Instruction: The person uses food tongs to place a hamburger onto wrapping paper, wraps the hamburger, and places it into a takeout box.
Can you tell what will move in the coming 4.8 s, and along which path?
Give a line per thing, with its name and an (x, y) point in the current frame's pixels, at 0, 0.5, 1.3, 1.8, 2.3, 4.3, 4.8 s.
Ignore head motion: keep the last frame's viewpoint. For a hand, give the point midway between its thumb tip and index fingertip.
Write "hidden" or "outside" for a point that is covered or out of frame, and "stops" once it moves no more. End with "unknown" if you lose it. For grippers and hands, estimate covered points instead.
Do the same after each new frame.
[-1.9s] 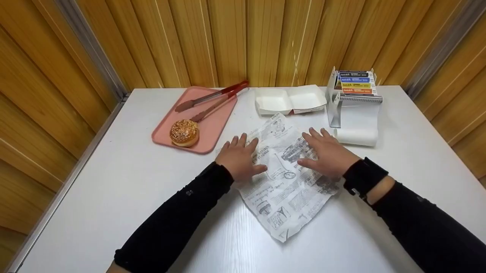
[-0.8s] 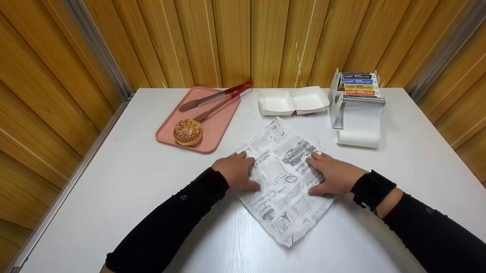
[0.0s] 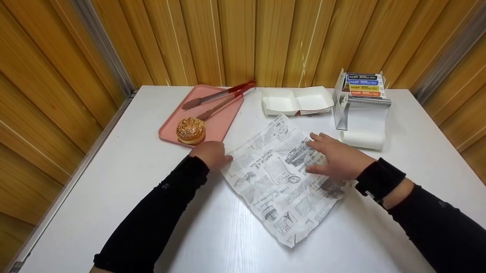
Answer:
red-handled metal tongs: (220, 97) (218, 100) (217, 102) (219, 102) (231, 81) (288, 134) (291, 134)
sesame bun hamburger: (191, 130) (183, 130) (175, 132) stops
left hand: (230, 162) (209, 161) (234, 108) (227, 113) (235, 94) unknown
right hand: (310, 159) (305, 156) (313, 161) (319, 167) (318, 148) (310, 154) (314, 155)

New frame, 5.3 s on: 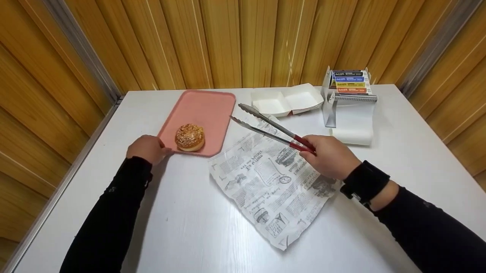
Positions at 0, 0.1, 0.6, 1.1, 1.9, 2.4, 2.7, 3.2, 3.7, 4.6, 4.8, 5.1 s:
red-handled metal tongs: (281, 133) (281, 133) (272, 139) (250, 147) (249, 139) (301, 142) (319, 164) (320, 166) (316, 142) (250, 131) (227, 125) (198, 116)
sesame bun hamburger: (190, 137) (197, 136) (207, 133) (211, 130) (213, 127) (256, 126) (272, 151) (273, 155) stops
left hand: (171, 155) (177, 156) (187, 154) (194, 154) (193, 153) (225, 148) (246, 175) (246, 182) (249, 178) (258, 143) (232, 134) (202, 130)
right hand: (304, 154) (303, 154) (294, 158) (267, 153) (264, 145) (324, 152) (346, 172) (348, 176) (337, 158) (261, 167) (283, 162) (316, 163)

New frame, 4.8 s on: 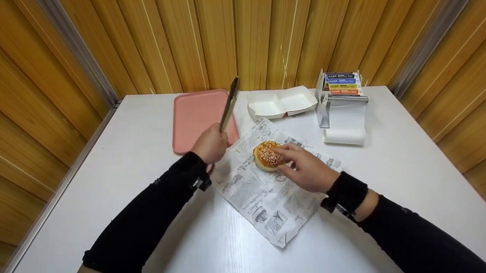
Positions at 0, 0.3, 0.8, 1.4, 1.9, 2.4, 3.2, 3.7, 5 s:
red-handled metal tongs: (223, 126) (196, 118) (200, 122) (194, 125) stops
sesame bun hamburger: (269, 155) (269, 155) (269, 155) (269, 155) (269, 155) (269, 155) (269, 155) (269, 155) (280, 165)
left hand: (229, 135) (199, 132) (197, 133) (216, 125) (258, 173) (259, 170) (257, 171) (252, 179) (277, 172)
right hand: (279, 162) (311, 162) (321, 176) (322, 181) (302, 140) (291, 130) (289, 135) (290, 146) (277, 167)

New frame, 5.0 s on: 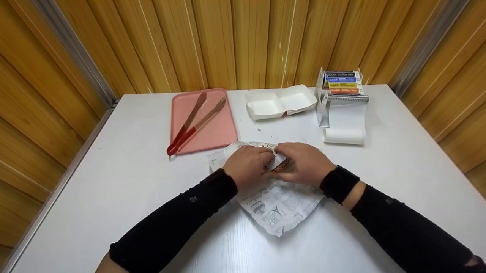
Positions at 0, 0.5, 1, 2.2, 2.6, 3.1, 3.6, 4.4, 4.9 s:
newsprint-pattern wrapping paper: (275, 183) (275, 183) (276, 182) (278, 175) (273, 167) (272, 162) stops
left hand: (277, 172) (275, 172) (277, 175) (279, 166) (271, 165) (269, 158) (268, 152) (272, 164) (272, 168)
right hand: (277, 167) (278, 166) (278, 164) (297, 217) (286, 167) (288, 154) (271, 163) (270, 168) (274, 173)

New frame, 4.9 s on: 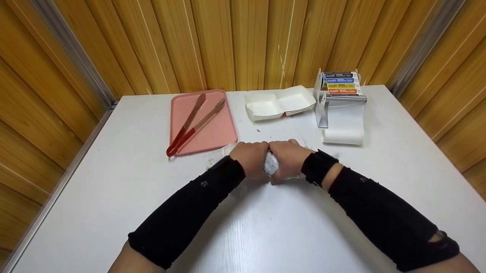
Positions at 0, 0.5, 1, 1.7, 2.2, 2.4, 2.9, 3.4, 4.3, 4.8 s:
newsprint-pattern wrapping paper: (270, 163) (270, 163) (265, 163) (258, 164) (258, 164) (257, 164) (262, 160) (271, 160) (275, 161) (276, 163)
left hand: (271, 169) (271, 169) (262, 170) (231, 171) (245, 159) (254, 155) (262, 158) (270, 158) (272, 159) (279, 158)
right hand: (274, 173) (272, 169) (266, 166) (260, 162) (260, 160) (260, 160) (267, 165) (272, 166) stops

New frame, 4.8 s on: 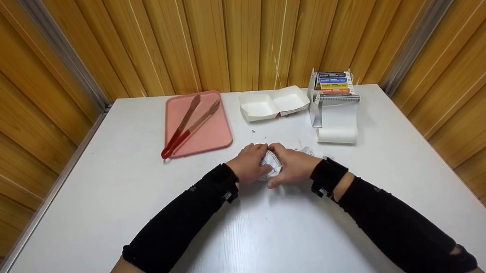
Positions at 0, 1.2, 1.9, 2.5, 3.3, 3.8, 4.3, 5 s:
newsprint-pattern wrapping paper: (271, 163) (270, 164) (283, 165) (286, 164) (286, 163) (277, 160) (262, 158) (264, 159)
left hand: (274, 158) (273, 168) (273, 168) (272, 168) (272, 168) (272, 167) (276, 170) (272, 155)
right hand: (270, 168) (272, 164) (298, 151) (313, 156) (307, 140) (288, 141) (270, 157) (271, 159)

